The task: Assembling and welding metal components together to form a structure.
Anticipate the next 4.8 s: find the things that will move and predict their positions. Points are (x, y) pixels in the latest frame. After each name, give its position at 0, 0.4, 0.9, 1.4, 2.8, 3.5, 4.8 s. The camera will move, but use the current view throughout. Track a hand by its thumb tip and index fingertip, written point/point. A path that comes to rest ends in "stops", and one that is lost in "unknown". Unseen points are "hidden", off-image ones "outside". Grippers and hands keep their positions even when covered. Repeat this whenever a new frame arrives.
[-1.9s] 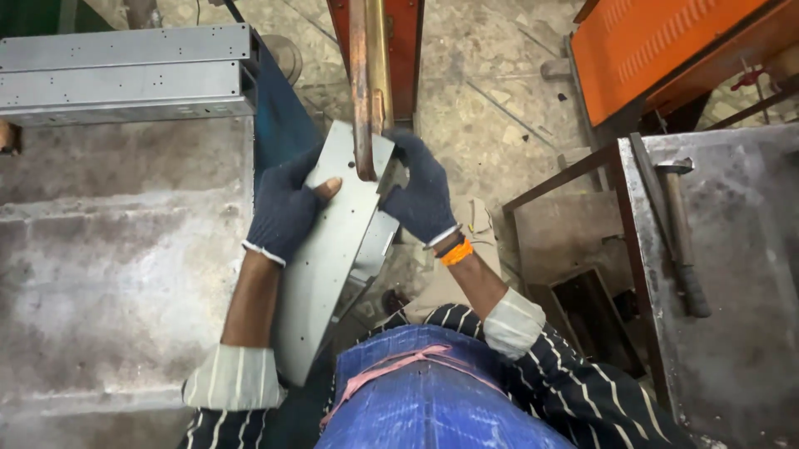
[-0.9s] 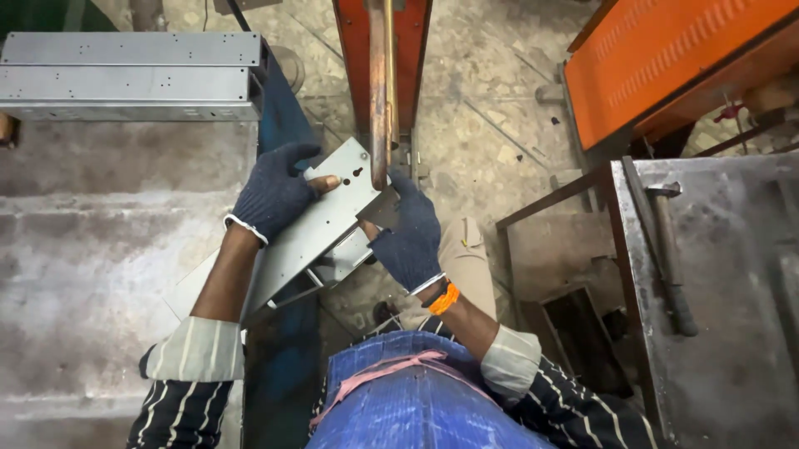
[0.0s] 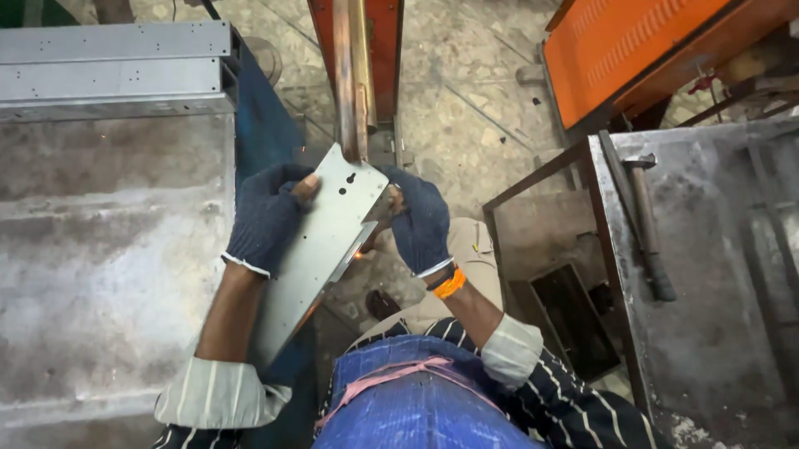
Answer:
gray sheet-metal frame: (315, 256) (337, 274) (368, 303) (461, 355) outside outside outside
small flat metal strip: (383, 205) (404, 196) (434, 212) (461, 227) (628, 160) (735, 192) (713, 206)
left hand: (315, 179)/(314, 180) (320, 190)/(317, 193) (350, 216)/(343, 222) (457, 247)/(446, 254) (635, 190)/(634, 193) (743, 204)/(716, 228) (723, 216)/(700, 235)
right hand: (395, 192)/(388, 170) (408, 197)/(403, 179) (464, 189)/(455, 171) (514, 234)/(508, 208) (780, 385)/outside outside (742, 237)/(796, 223)

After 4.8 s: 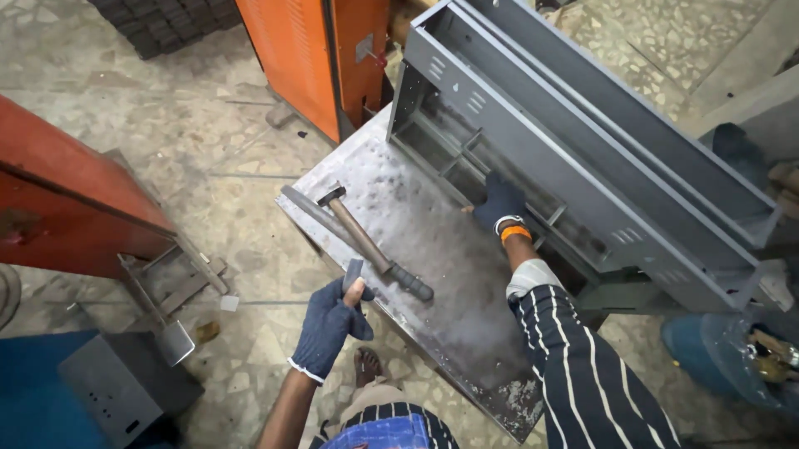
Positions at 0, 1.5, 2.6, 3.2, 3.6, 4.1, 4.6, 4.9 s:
gray sheet-metal frame: (562, 181) (254, 409) stops
small flat metal strip: (353, 273) (231, 373) outside outside outside outside outside (94, 448)
long flat file with black handle: (356, 243) (370, 243) outside outside outside outside outside (237, 357)
left hand: (359, 284)/(368, 302) (249, 378)/(266, 377) outside outside outside outside outside (110, 447)/(143, 434)
right hand: (464, 212)/(493, 172) (400, 249)/(409, 240) outside outside outside outside outside (269, 408)/(294, 370)

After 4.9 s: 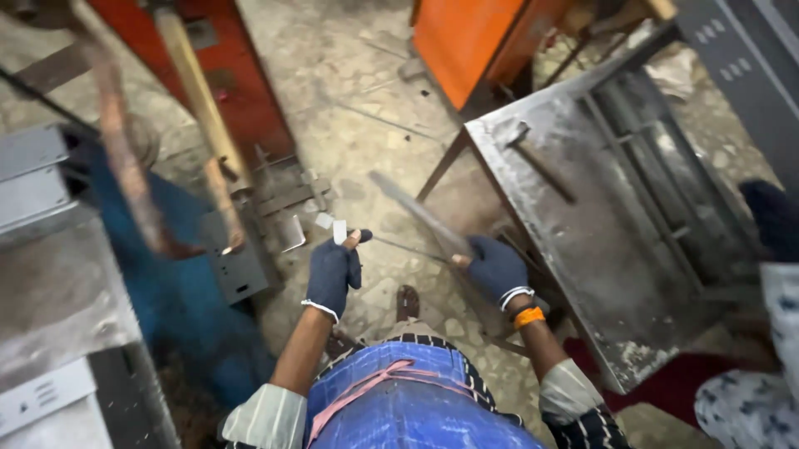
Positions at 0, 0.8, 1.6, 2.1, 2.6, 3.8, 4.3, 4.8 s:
gray sheet-metal frame: (69, 405) (69, 405) (69, 405) outside outside (417, 411) outside (261, 420)
small flat metal strip: (340, 232) (350, 253) (138, 384) (115, 386) (155, 363) (346, 308) (306, 347) (287, 332)
long flat file with black handle: (427, 218) (511, 174) (525, 193) stops
left hand: (355, 234)/(369, 239) (360, 252)/(370, 267) (144, 381)/(165, 374) (118, 389)/(117, 395) (156, 369)/(157, 376) (352, 313)/(369, 325) (311, 350)/(337, 358) (291, 338)/(313, 348)
right hand: (453, 262)/(470, 244) (518, 206)/(533, 206) (302, 327)/(292, 309) (319, 332)/(316, 315) (309, 330)/(305, 314) (378, 294)/(356, 275) (324, 301)/(307, 285) (294, 276)/(291, 236)

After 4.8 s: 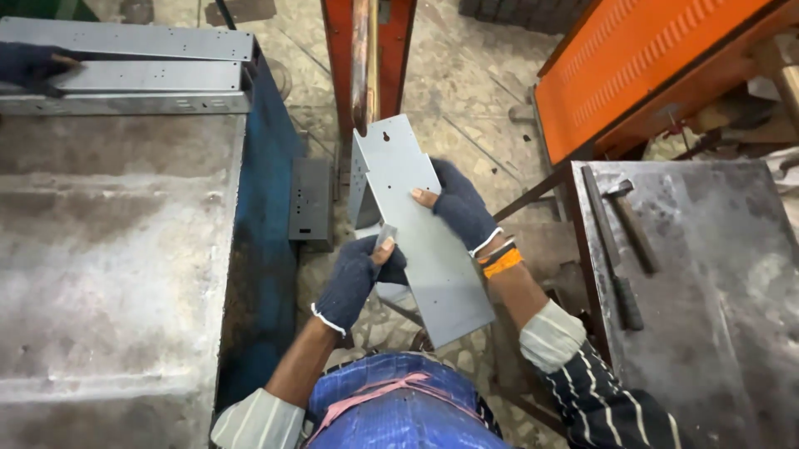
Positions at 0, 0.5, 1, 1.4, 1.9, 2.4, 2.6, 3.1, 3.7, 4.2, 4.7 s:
gray sheet-metal frame: (418, 237) (384, 213) (389, 216) (396, 221) (448, 212) (459, 203) (436, 203) (424, 213) (415, 218) (388, 200) (390, 185)
small flat metal strip: (386, 237) (361, 221) (331, 148) (328, 157) (372, 212) (379, 197) (358, 194) (358, 196) hidden hidden hidden
wooden-handled hammer: (633, 226) (633, 226) (633, 226) (633, 226) (633, 226) (633, 198) (620, 195) (614, 172) (436, 173) (406, 179) (400, 188)
left hand: (390, 242)/(399, 262) (362, 225)/(380, 245) (363, 160)/(351, 142) (356, 159)/(349, 157) (373, 215)/(392, 233) (391, 199)/(389, 201) (368, 192)/(370, 205) (369, 197)/(374, 210) (416, 203)/(415, 214) (439, 213)/(440, 215) (440, 224)/(439, 221)
right hand: (415, 192)/(418, 163) (384, 233)/(399, 159) (382, 239)/(399, 164) (384, 238)/(399, 163) (436, 208)/(444, 166) (619, 212)/(633, 201) (617, 218)/(630, 211) (610, 182)/(609, 195) (461, 193)/(440, 158) (411, 200)/(404, 168) (413, 202)/(400, 176)

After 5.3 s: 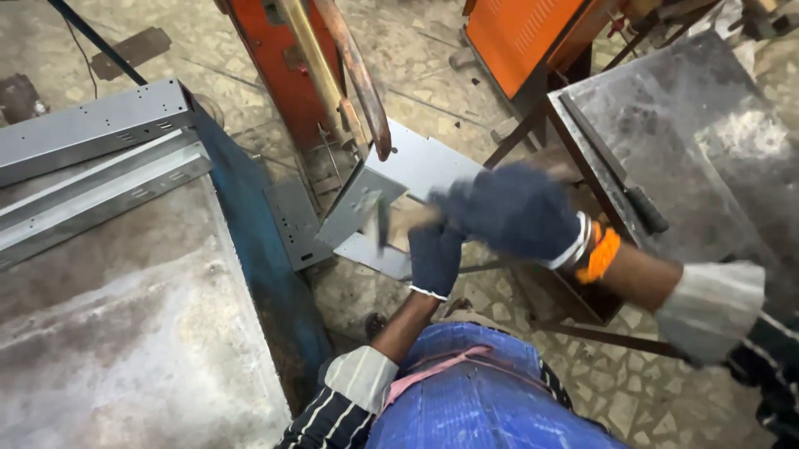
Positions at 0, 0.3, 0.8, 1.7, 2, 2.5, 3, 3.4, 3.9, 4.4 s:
gray sheet-metal frame: (412, 200) (409, 207) (421, 208) (428, 205) (443, 213) (459, 209) (464, 213) (461, 216) (449, 219) (443, 228)
small flat metal strip: hidden hidden hidden hidden (440, 217) (436, 207) (432, 208) (426, 211) (410, 225) (333, 222)
wooden-handled hammer: (443, 212) (429, 241) (455, 221) (454, 244) (494, 198) (572, 153) (595, 120) stops
left hand: (453, 227)/(449, 212) (451, 234)/(450, 218) (450, 229)/(449, 242) (445, 229)/(435, 226) (452, 217)/(449, 227) (445, 205)/(440, 201) (444, 204)/(440, 204) (437, 205)/(441, 215) (412, 226)/(428, 251) (346, 228)/(347, 215)
right hand: (462, 209)/(438, 188) (453, 230)/(432, 211) (458, 235)/(450, 205) (462, 238)/(445, 212) (496, 211)/(485, 179) (566, 170)/(565, 174) (574, 145)/(582, 136) (495, 174)/(478, 180) (453, 255)/(445, 166) (452, 251)/(443, 167)

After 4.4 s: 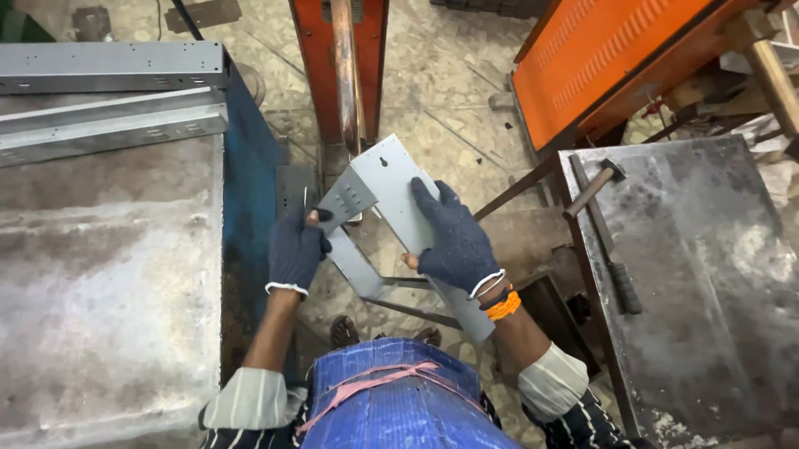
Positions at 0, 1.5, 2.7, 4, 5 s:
small flat metal strip: (306, 202) (343, 176) (343, 168) (348, 170) (340, 175)
left hand: (316, 210)/(322, 200) (369, 177)/(355, 157) (365, 160)/(362, 152) (362, 166)/(360, 151) (356, 170)/(363, 151)
right hand: (406, 260)/(419, 178) (401, 256)/(418, 178) (398, 261)/(414, 180) (389, 247)/(412, 173) (401, 247)/(408, 170)

